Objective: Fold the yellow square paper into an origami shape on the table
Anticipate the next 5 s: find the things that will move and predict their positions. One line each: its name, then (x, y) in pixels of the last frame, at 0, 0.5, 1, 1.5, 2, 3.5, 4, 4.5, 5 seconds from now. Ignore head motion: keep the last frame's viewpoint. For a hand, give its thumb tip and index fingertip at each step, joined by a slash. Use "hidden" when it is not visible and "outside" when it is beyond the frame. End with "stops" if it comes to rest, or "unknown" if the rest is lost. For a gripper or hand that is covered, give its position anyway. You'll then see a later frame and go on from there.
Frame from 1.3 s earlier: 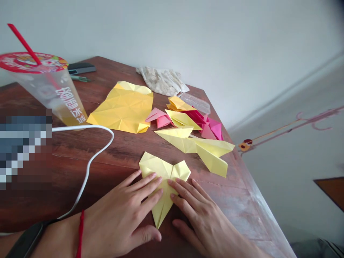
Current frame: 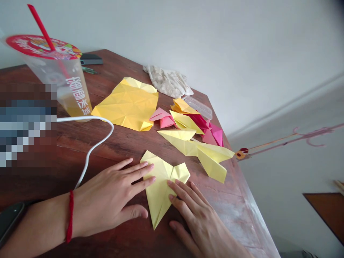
pale yellow folded origami paper: (161, 184) (161, 184) (160, 185) (162, 183) (162, 184) (160, 188) (160, 192) (161, 194) (159, 192)
left hand: (149, 215)/(157, 183) (144, 201)/(151, 174) outside/(163, 242) outside/(171, 229) (162, 243)/(169, 229) (160, 245)/(163, 228) (159, 243)/(162, 230) (158, 249)/(162, 235) (157, 248)/(162, 235)
right hand: (176, 220)/(166, 201) (176, 223)/(166, 202) (176, 224)/(166, 202) (175, 227)/(167, 203) (175, 226)/(167, 205) (178, 236)/(163, 212) (195, 202)/(184, 184) (188, 225)/(179, 200) (186, 214)/(173, 200)

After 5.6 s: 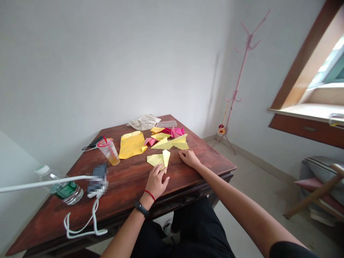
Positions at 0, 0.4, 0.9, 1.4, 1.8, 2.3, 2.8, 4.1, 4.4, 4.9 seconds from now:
pale yellow folded origami paper: (160, 161) (160, 161) (158, 162) (157, 165) (155, 177) (155, 181) (160, 151) (166, 164) stops
left hand: (167, 177)/(168, 169) (167, 178)/(170, 170) (165, 176)/(168, 170) (153, 172)/(152, 167) (162, 169)/(164, 160) (164, 160)/(164, 158) (157, 143)/(155, 144) (163, 170)/(161, 168) (163, 170)/(161, 167) (163, 171)/(158, 160)
right hand: (180, 153)/(178, 156) (177, 157)/(175, 156) (169, 170)/(165, 169) (167, 170)/(163, 168) (169, 170)/(161, 172) (170, 156)/(166, 155) (162, 141)/(159, 143) (165, 151)/(164, 154) (165, 155)/(162, 155) (167, 158)/(164, 156)

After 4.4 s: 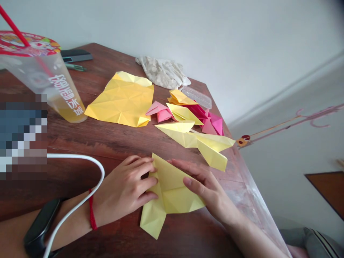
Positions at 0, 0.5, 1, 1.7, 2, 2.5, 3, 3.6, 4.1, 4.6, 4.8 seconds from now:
pale yellow folded origami paper: (169, 192) (166, 192) (165, 192) (167, 192) (164, 192) (161, 194) (161, 193) (162, 198) (159, 195) (162, 193) (161, 192)
left hand: (156, 192)/(156, 186) (156, 191)/(156, 161) (155, 191)/(154, 156) (157, 194)/(162, 176) (159, 193)/(169, 173) (157, 195)/(159, 172) (155, 195)/(159, 167) (154, 196)/(162, 166) (154, 192)/(158, 193) (157, 217)/(165, 207) (157, 216)/(165, 205)
right hand: (181, 178)/(171, 162) (182, 184)/(173, 164) (183, 181)/(183, 191) (185, 179)/(173, 164) (179, 194)/(167, 169) (182, 201)/(167, 173) (180, 209)/(161, 186) (169, 242)/(161, 191) (176, 207)/(164, 197) (176, 208)/(165, 198) (176, 210)/(165, 199)

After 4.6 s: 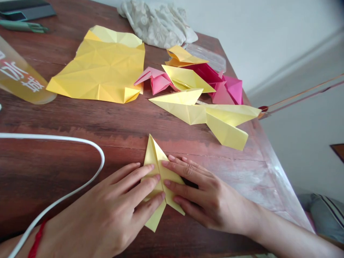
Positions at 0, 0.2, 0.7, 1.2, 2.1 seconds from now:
left hand: (153, 213)/(165, 197) (153, 213)/(164, 196) (153, 207)/(165, 197) (152, 208)/(164, 195) (154, 205)/(163, 199)
right hand: (179, 199)/(164, 187) (178, 201)/(165, 189) (178, 202)/(163, 191) (179, 203)/(162, 192) (165, 170)/(149, 151)

